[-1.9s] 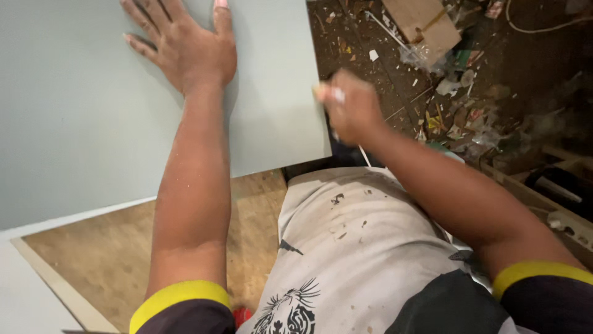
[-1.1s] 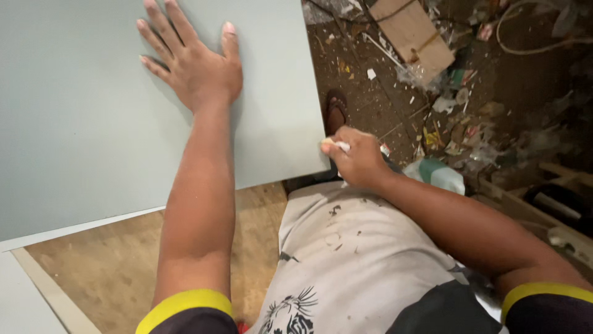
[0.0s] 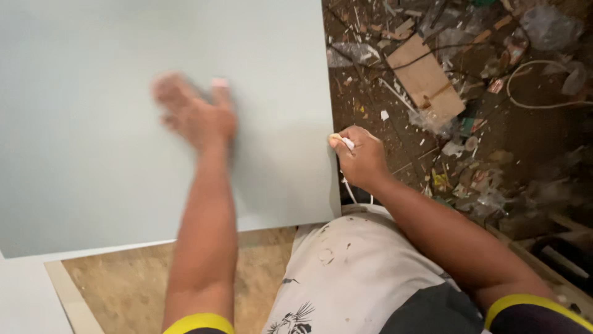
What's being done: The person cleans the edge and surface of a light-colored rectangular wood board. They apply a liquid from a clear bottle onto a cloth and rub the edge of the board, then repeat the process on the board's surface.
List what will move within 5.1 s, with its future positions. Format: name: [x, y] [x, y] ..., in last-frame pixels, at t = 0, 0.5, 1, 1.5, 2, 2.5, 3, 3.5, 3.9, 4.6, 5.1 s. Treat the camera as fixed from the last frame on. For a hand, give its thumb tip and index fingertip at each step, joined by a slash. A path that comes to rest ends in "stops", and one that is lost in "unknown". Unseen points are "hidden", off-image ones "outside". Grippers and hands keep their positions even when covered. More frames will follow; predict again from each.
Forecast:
small white cloth: [345, 144] [340, 78] [345, 103] [338, 62] [337, 54] [342, 84] [336, 45] [335, 49] [337, 56] [338, 85] [330, 7]
left hand: [220, 86]/[173, 77] [169, 75]/[122, 86] [171, 74]/[122, 85] [170, 74]/[121, 86] [168, 73]/[120, 86] [173, 77]/[125, 88] [172, 76]/[123, 88] [172, 74]/[122, 84] [174, 76]/[125, 84] stops
right hand: [333, 139]/[339, 139] [328, 69]/[337, 79] [334, 87]/[345, 97] [329, 52]/[336, 63] [329, 46]/[335, 55] [330, 62]/[340, 75] [327, 31]/[334, 41] [324, 40]/[332, 49] [320, 45]/[330, 53] [326, 70]/[336, 80] outside/[330, 4]

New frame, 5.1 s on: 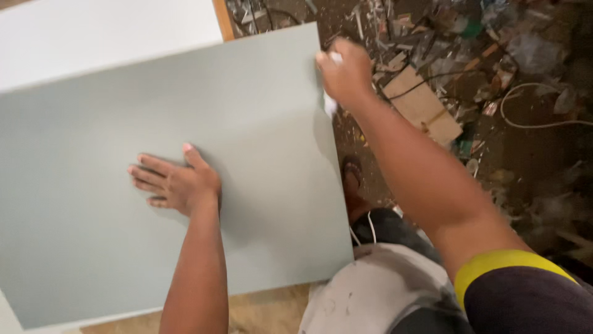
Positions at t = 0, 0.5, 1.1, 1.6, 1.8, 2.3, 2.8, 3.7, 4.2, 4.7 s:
small white cloth: [331, 76] [335, 87] [331, 71] [335, 78] [327, 59] [326, 71] [356, 235] [421, 237] [420, 234] [429, 210]
left hand: [186, 148]/[139, 162] [185, 150]/[138, 165] [186, 152]/[141, 166] [185, 149]/[138, 164] [186, 151]/[140, 165] [188, 154]/[143, 165] [213, 159]/[169, 158] [300, 96]/[305, 46] [342, 205]/[329, 177] [349, 274]/[329, 250]
right hand: [323, 64]/[331, 74] [322, 69]/[334, 78] [323, 51]/[329, 58] [324, 60]/[334, 69] [316, 37]/[327, 46] [314, 49]/[325, 57] [348, 234]/[357, 236] [414, 222]/[415, 230] [412, 221]/[413, 228] [418, 203]/[420, 208]

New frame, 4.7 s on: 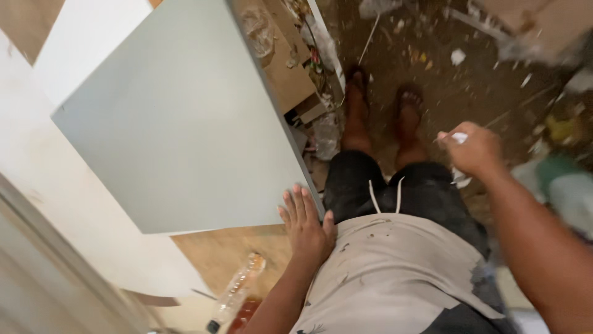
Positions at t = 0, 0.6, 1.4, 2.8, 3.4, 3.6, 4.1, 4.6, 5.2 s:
grey-green rectangular board: [185, 130] [182, 152] [191, 132] [173, 185] [165, 204] stops
small white cloth: [459, 142] [278, 18] [384, 43] [346, 222] [327, 324] outside outside outside outside
left hand: [330, 213]/[304, 191] [270, 204]/[253, 225] [240, 212]/[229, 217] [256, 284]/[243, 297] outside/[293, 325] outside/[301, 333] outside outside outside
right hand: [440, 134]/[449, 140] [239, 2]/outside [340, 29]/[358, 6] [317, 220]/[316, 195] [330, 310]/[316, 276] outside/[314, 305] outside/[329, 325] outside outside

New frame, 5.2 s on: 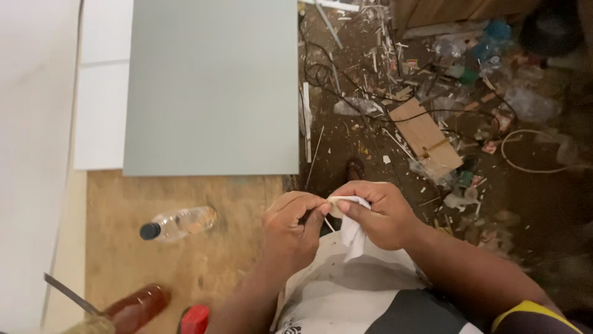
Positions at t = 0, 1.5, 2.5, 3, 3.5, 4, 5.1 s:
small white cloth: [350, 218] [331, 209] [364, 178] [333, 187] [343, 179] [341, 170] [300, 165]
clear plastic bottle with black cap: [181, 223] [181, 223] [210, 200] [274, 207] [284, 184] [283, 179] [175, 237]
left hand: [323, 204]/[326, 209] [308, 206]/[307, 199] [237, 197]/[205, 189] [280, 219]/[275, 201] [284, 200]/[278, 186] [286, 195]/[276, 182] [201, 224]/[177, 234]
right hand: [340, 202]/[329, 202] [317, 216]/[316, 202] [355, 175]/[350, 153] [328, 182]/[322, 168] [341, 166]/[332, 157] [339, 155]/[330, 150] [304, 176]/[297, 170]

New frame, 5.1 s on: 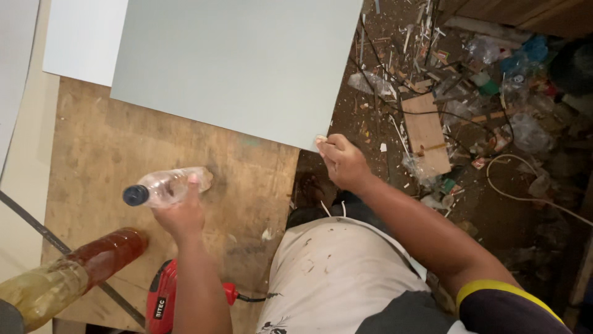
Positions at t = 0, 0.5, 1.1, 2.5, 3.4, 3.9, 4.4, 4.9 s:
small white cloth: [322, 142] [332, 103] [358, 9] outside [276, 15] outside outside [352, 61]
left hand: [200, 177]/[170, 182] [260, 195]/[230, 194] [247, 85]/[216, 80] [251, 84]/[218, 80] [252, 64]/[221, 72] unknown
right hand: [322, 154]/[317, 146] [327, 112]/[327, 119] [355, 11]/[352, 15] outside [293, 23]/[275, 21] outside outside [353, 73]/[347, 69]

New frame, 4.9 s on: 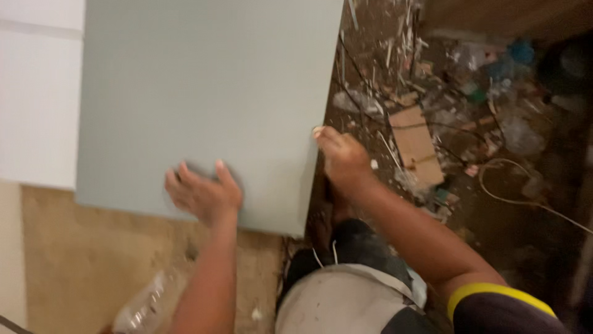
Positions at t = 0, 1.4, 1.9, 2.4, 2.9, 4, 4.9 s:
small white cloth: [320, 132] [311, 179] [306, 201] [313, 165] [313, 219] [313, 227] [316, 206]
left hand: [218, 164]/[181, 163] [220, 153]/[182, 155] [222, 154]/[184, 154] [221, 154]/[183, 156] [217, 152]/[180, 154] stops
right hand: [322, 145]/[315, 140] [310, 182]/[313, 184] [309, 200]/[305, 202] [318, 177]/[318, 176] [309, 211]/[311, 207] [312, 210]/[316, 221] [316, 194]/[317, 204]

